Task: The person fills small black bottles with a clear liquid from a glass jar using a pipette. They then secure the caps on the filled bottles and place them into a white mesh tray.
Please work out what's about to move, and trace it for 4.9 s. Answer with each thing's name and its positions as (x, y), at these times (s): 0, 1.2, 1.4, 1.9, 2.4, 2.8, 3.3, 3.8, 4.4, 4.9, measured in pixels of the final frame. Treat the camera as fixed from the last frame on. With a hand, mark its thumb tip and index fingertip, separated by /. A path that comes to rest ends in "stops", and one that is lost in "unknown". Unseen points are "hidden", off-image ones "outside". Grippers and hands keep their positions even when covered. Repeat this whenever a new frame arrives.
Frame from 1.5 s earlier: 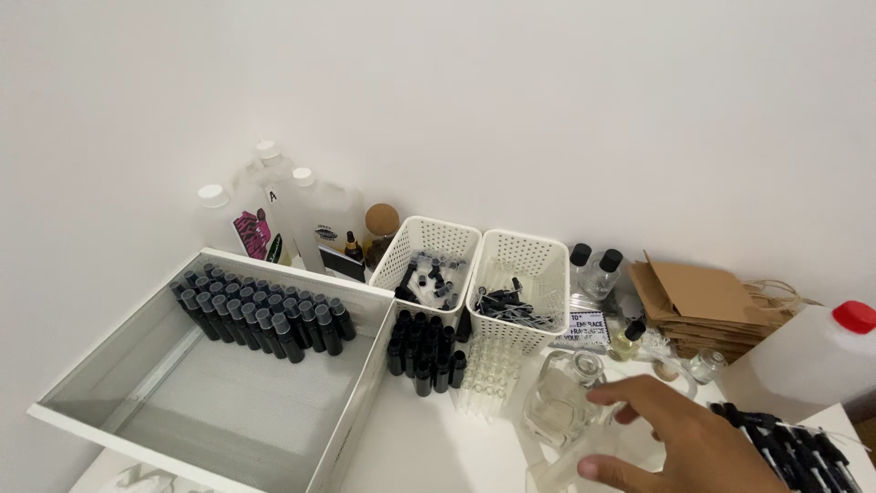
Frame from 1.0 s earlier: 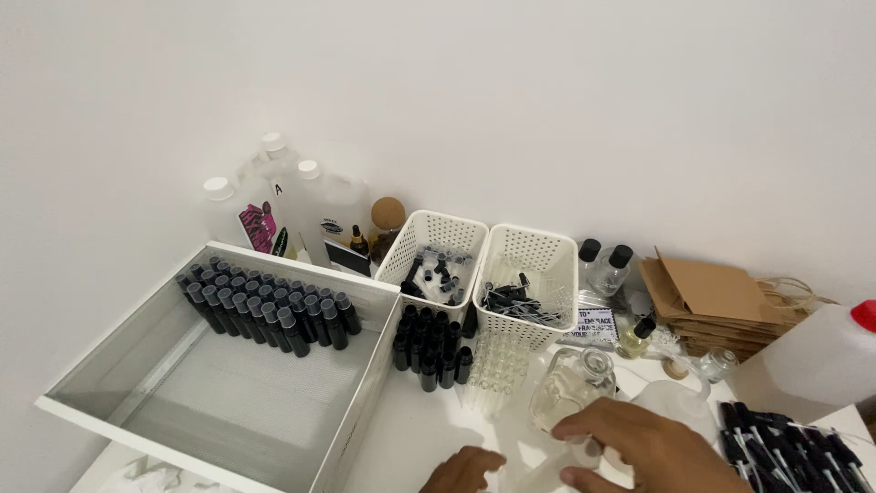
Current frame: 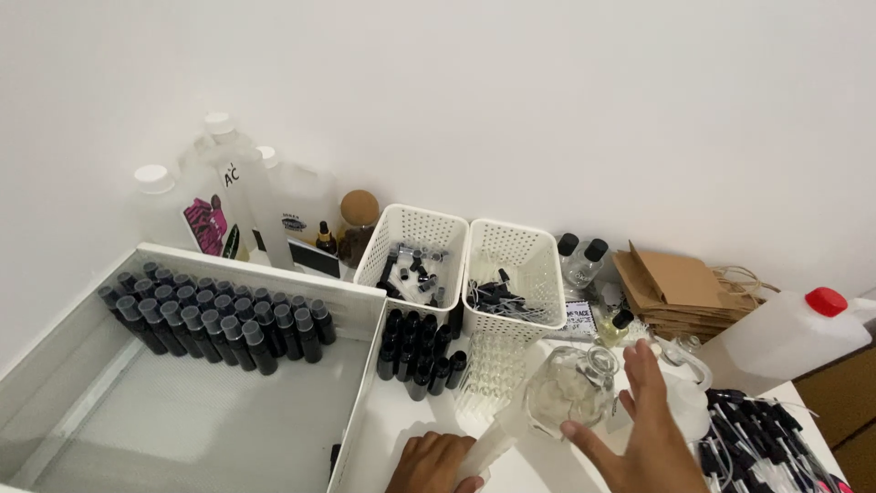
clear glass jar: (569, 392) (597, 437) (614, 442) (615, 444) (721, 400) (637, 430) (599, 440) (602, 436) stops
right hand: (568, 427)/(647, 343) (566, 477)/(591, 397) (590, 482)/(617, 403) outside/(621, 397) (691, 482)/(740, 340) outside/(634, 381) (598, 492)/(564, 396) (601, 492)/(557, 398) outside/(555, 399) outside/(552, 396)

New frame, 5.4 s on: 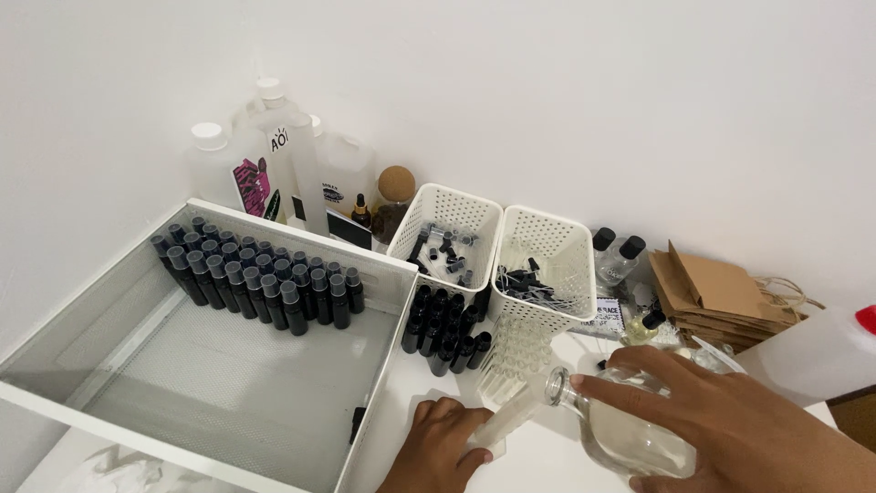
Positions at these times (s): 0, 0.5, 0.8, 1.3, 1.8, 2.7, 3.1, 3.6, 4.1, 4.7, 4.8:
clear glass jar: (631, 423) (632, 422) (633, 422) (632, 422) (612, 434) (585, 369) stops
plastic squeeze wash bottle with bent spout: (687, 397) (687, 397) (687, 397) (687, 397) (687, 397) (687, 397) (687, 397) (695, 406) (704, 424) (639, 463) (639, 461)
right hand: (629, 489)/(574, 383) (626, 489)/(569, 379) (626, 486)/(568, 379) (629, 481)/(570, 380) (604, 490)/(587, 370) (579, 398)/(613, 340) (634, 434)/(687, 380) (648, 432)/(728, 403) (667, 453)/(728, 407) (650, 422)/(628, 440) (653, 421)/(627, 438)

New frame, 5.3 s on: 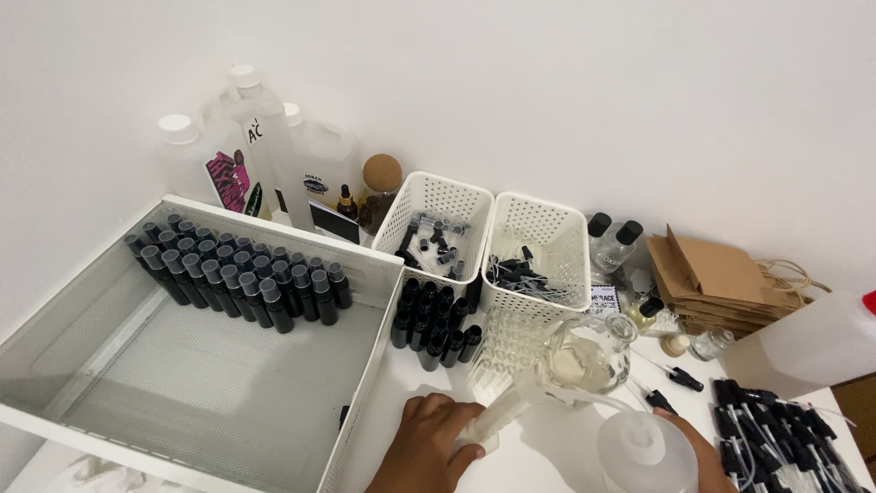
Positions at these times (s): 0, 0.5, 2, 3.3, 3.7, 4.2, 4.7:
plastic squeeze wash bottle with bent spout: (643, 455) (657, 456) (658, 454) (657, 452) (658, 452) stops
right hand: (661, 414)/(656, 413) (673, 414)/(644, 425) (681, 422)/(675, 413) (672, 446)/(674, 407) (680, 437)/(675, 410) (683, 410)/(670, 406) (670, 446)/(680, 416)

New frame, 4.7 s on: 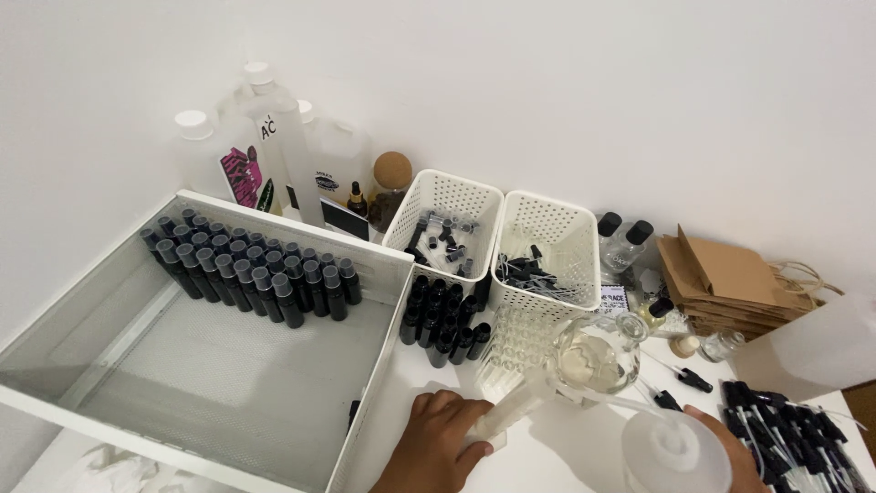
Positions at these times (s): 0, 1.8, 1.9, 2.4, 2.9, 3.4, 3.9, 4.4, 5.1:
translucent plastic measuring cylinder: (511, 408) (519, 404) (519, 404) (519, 404) (522, 402) (588, 408) (602, 423) (590, 429) (581, 428)
plastic squeeze wash bottle with bent spout: (672, 455) (679, 393) stops
small clear beaker: hidden hidden hidden (503, 454) (465, 411) (474, 410) (499, 430) stops
left hand: (486, 450)/(490, 411) (480, 434)/(476, 382) (495, 492)/(480, 407) (493, 419)/(496, 426) (485, 432)/(452, 378) (490, 432)/(466, 375) (515, 452)/(491, 397) stops

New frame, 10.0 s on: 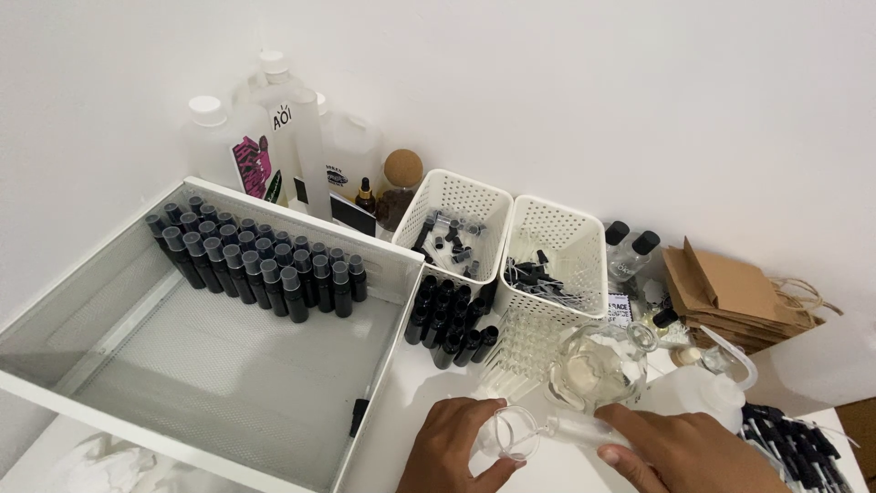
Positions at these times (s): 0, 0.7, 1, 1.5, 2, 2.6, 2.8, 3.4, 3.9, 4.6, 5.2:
translucent plastic measuring cylinder: (590, 430) (591, 429) (588, 429) (568, 441) (586, 438) (641, 440) (647, 434) stops
small clear beaker: (506, 435) (508, 437) (508, 438) (505, 441) (503, 431) (508, 438) (507, 439) (534, 460) (553, 453) (547, 441) (539, 440)
small black bottle: (446, 351) (446, 351) (446, 351) (446, 351) (446, 351) (446, 351) (446, 351) (446, 351) (442, 345) (428, 389) (436, 407)
left hand: (517, 457)/(501, 406) (520, 459)/(501, 407) (519, 460)/(503, 407) (519, 457)/(502, 409) (513, 452)/(498, 401) (522, 464)/(503, 409) (521, 465)/(501, 409) (539, 490)/(533, 427) (448, 383)/(457, 338) (435, 394)/(439, 374) (440, 435)/(448, 399)
right hand: (603, 455)/(596, 425) (604, 449)/(602, 426) (602, 457)/(600, 422) (576, 464)/(598, 454) (592, 452)/(591, 413) (614, 442)/(632, 406) (627, 458)/(675, 419) (511, 491)/(543, 431) (554, 453)/(557, 430) (530, 476)/(557, 413) (527, 473)/(544, 406)

